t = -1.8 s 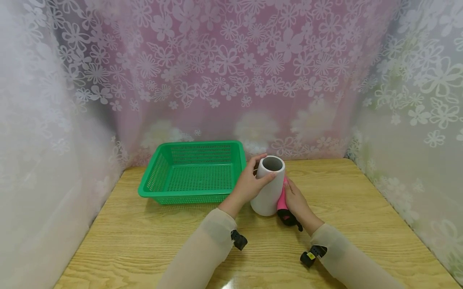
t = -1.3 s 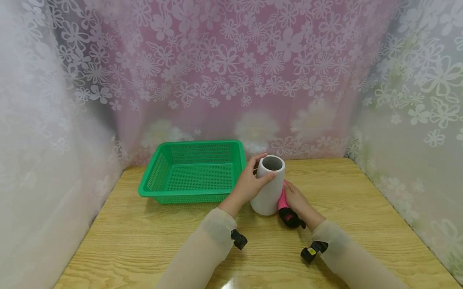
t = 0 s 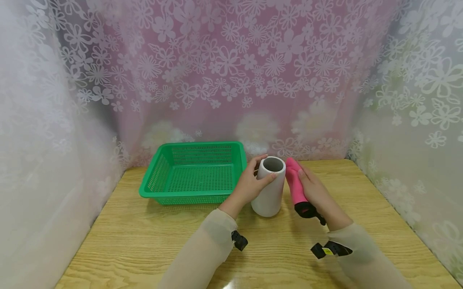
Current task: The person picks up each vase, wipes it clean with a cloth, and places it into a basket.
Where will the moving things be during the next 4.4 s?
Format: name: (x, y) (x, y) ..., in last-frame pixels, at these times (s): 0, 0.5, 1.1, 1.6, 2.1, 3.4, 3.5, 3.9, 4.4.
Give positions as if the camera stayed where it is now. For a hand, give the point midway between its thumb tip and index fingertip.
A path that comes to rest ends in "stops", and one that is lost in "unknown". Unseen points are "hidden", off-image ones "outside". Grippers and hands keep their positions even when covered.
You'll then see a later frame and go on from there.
pink cloth with black trim: (298, 189) (298, 180) (293, 175) (285, 173) (283, 174) (287, 179) (287, 180) (286, 187) (286, 194)
right hand: (302, 164) (307, 155) (301, 154) (293, 157) (291, 160) (296, 162) (297, 162) (295, 165) (292, 169)

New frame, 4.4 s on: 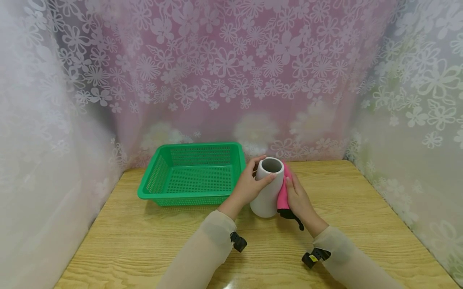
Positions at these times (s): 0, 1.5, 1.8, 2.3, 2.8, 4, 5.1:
pink cloth with black trim: (284, 195) (288, 211) (290, 211) (294, 212) (299, 206) (304, 197) (305, 193)
right hand: (291, 170) (287, 184) (287, 185) (291, 188) (299, 182) (305, 174) (309, 169)

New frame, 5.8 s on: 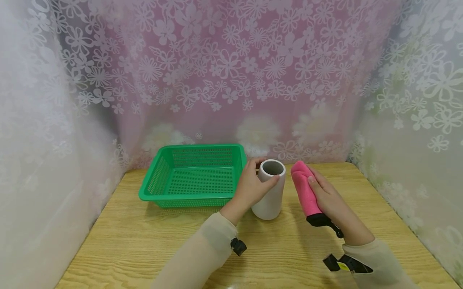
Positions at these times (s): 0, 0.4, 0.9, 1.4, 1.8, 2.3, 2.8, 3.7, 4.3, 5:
pink cloth with black trim: (306, 193) (303, 187) (298, 183) (293, 180) (290, 178) (286, 178) (281, 174) (284, 180) (283, 191) (282, 206)
right hand: (312, 169) (312, 165) (309, 162) (303, 161) (301, 161) (294, 163) (291, 163) (296, 163) (293, 170) (291, 178)

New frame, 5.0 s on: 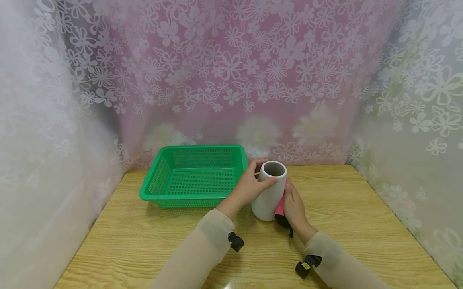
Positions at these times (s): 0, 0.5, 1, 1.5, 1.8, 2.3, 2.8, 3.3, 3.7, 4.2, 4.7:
pink cloth with black trim: (282, 207) (283, 213) (284, 215) (290, 213) (293, 205) (298, 191) (299, 183) (291, 180) (285, 178) (282, 176) (284, 180)
right hand: (291, 179) (288, 183) (288, 184) (290, 184) (295, 179) (306, 167) (308, 158) (301, 159) (295, 162) stops

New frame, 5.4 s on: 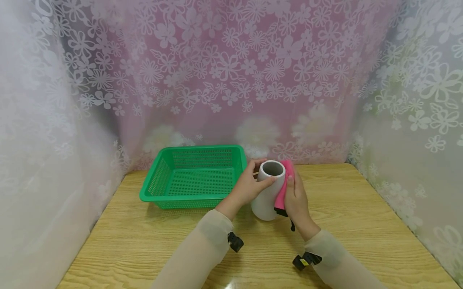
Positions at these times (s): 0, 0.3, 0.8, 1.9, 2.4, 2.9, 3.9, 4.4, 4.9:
pink cloth with black trim: (284, 188) (284, 192) (282, 201) (283, 209) (284, 212) (287, 214) (294, 201) (298, 189) (298, 181)
right hand: (294, 168) (292, 171) (292, 176) (291, 181) (289, 183) (289, 184) (297, 176) (305, 164) (308, 156)

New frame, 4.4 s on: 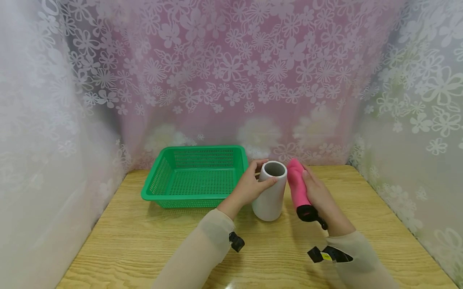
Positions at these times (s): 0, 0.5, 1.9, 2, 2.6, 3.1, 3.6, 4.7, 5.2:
pink cloth with black trim: (300, 190) (299, 181) (285, 175) (284, 175) (284, 177) (286, 180) (286, 182) (285, 202) (285, 210)
right hand: (307, 165) (309, 157) (295, 158) (294, 158) (294, 160) (297, 161) (298, 162) (293, 175) (292, 181)

